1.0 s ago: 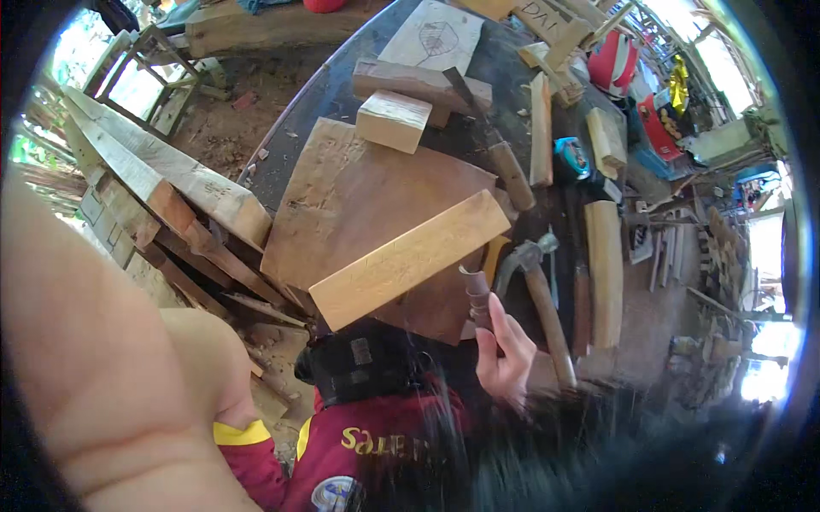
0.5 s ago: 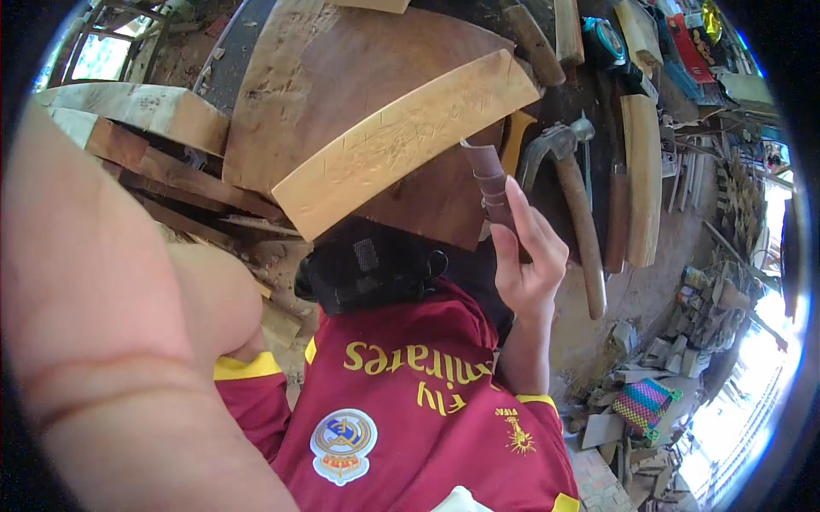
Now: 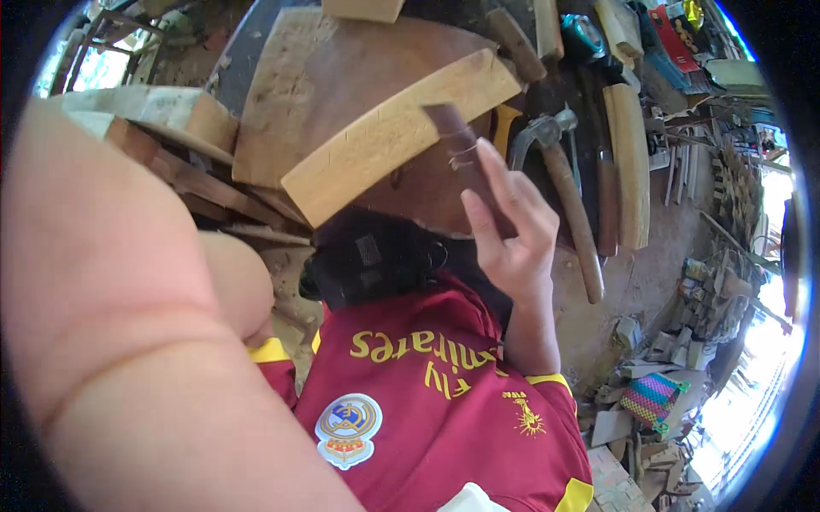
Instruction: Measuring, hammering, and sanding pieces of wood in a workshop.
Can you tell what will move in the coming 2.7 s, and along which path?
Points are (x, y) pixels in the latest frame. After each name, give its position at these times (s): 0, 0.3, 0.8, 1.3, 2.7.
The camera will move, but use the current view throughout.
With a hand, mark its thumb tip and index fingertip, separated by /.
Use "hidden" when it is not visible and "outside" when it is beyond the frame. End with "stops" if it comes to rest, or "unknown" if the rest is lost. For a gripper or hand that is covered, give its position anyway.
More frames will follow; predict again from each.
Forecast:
long light wooden block: (400, 131) (400, 131) (403, 132) (415, 122) (376, 83)
rolled brown sandpaper: (466, 156) (509, 122) (446, 100) (584, 127) (595, 115)
right hand: (475, 189)/(488, 137) (506, 159)/(524, 110) (467, 161)/(465, 106) (578, 156)/(606, 123) (477, 204)/(491, 175)

